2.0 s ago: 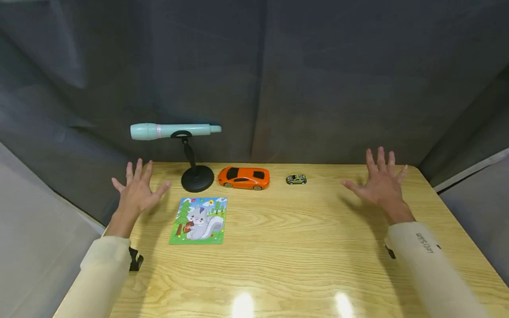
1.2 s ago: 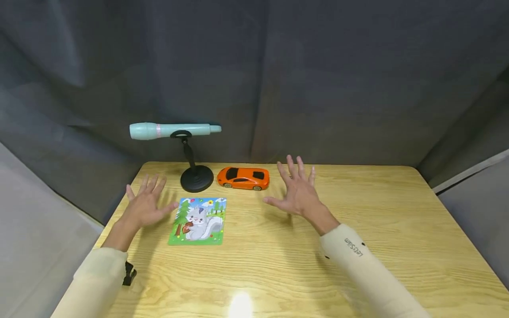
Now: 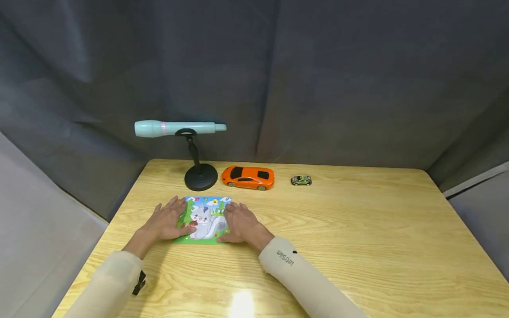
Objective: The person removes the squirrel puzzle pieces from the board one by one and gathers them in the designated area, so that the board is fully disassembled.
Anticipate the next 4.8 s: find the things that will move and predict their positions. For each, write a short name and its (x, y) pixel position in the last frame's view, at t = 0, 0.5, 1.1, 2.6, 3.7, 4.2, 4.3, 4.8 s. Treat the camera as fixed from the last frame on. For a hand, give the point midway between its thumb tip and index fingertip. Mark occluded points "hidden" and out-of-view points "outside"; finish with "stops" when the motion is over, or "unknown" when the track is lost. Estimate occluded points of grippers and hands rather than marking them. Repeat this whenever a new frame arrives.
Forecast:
squirrel puzzle board: (204, 220) (225, 221) (257, 223) (275, 226) stops
puzzle piece with sun and trees: (220, 208) (241, 210) (272, 211) (290, 212) stops
puzzle piece with blue sky and squirrel ear: (206, 207) (227, 207) (257, 208) (275, 208) stops
puzzle piece with green treetop: (192, 208) (213, 208) (244, 209) (260, 209) stops
puzzle piece with white squirrel tail: (218, 221) (240, 222) (272, 223) (290, 228) stops
puzzle piece with squirrel face: (204, 219) (225, 220) (257, 221) hidden hidden hidden hidden hidden
left hand: (201, 213) (221, 216) (250, 217) (290, 228) (290, 233) unknown
right hand: (230, 223) (252, 225) (282, 228) (302, 213) (300, 215) (300, 212) (299, 211) (299, 205)

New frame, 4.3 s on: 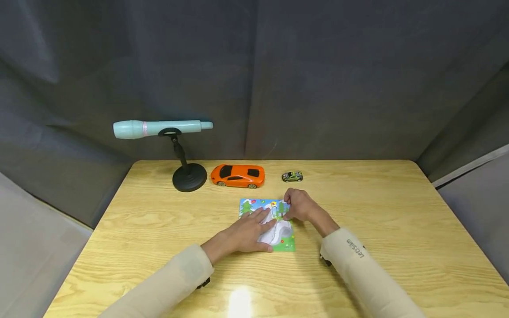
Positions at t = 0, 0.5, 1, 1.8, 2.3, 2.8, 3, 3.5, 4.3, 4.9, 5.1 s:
puzzle piece with sun and trees: (280, 209) (280, 210) (297, 202) (347, 200) (357, 204) stops
right hand: (291, 209) (291, 202) (307, 194) (356, 192) (365, 197) (358, 193) (342, 192) (299, 198) (279, 206) stops

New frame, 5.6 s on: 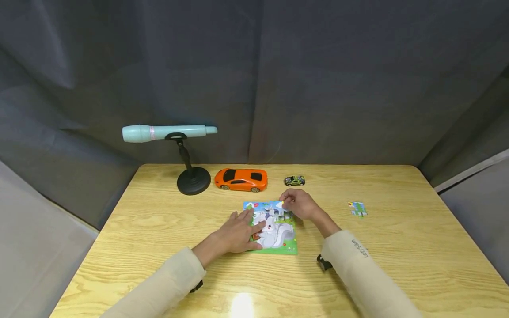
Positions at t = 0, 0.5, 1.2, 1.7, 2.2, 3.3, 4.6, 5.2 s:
puzzle piece with blue sky and squirrel ear: (274, 207) (302, 205) (333, 206) stops
puzzle piece with green treetop: (255, 212) (255, 212) (255, 212) (255, 212) (255, 212) (255, 212) (253, 211) (268, 207)
right hand: (289, 202) (315, 198) (344, 200) (345, 200) (336, 196) (270, 207) (266, 204) (280, 200)

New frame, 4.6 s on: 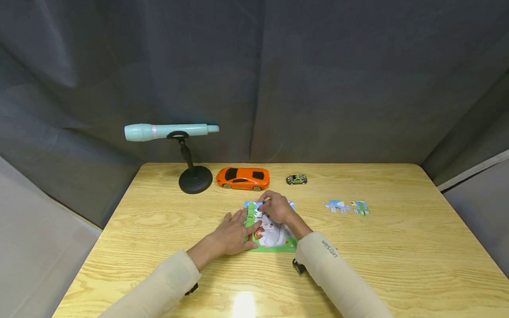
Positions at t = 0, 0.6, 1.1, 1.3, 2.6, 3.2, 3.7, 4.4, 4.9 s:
puzzle piece with green treetop: (255, 210) (270, 206) (295, 200) (306, 201) (318, 206) stops
right hand: (268, 203) (282, 199) (308, 194) (317, 194) (325, 196) (302, 209) (292, 218) (290, 223) (292, 215)

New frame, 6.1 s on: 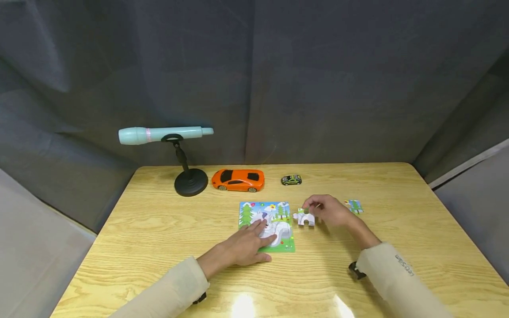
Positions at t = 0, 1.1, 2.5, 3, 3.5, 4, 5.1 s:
puzzle piece with white squirrel tail: (305, 217) (355, 224) (359, 227) stops
right hand: (313, 207) (360, 213) (327, 205) (292, 207) (275, 214) (271, 215) (281, 206)

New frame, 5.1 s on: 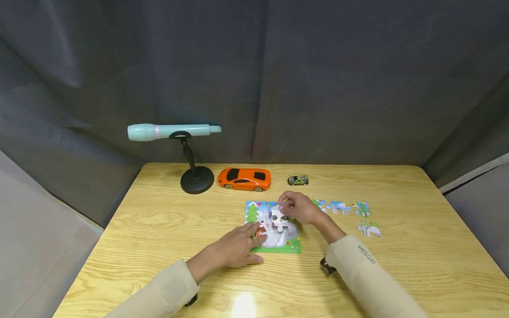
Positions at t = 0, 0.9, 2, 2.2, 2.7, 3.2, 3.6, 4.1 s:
puzzle piece with squirrel face: (279, 220) (326, 220) (344, 228) stops
right hand: (287, 206) (332, 205) (345, 212) (343, 204) (314, 203) (285, 213) (275, 216) (269, 219)

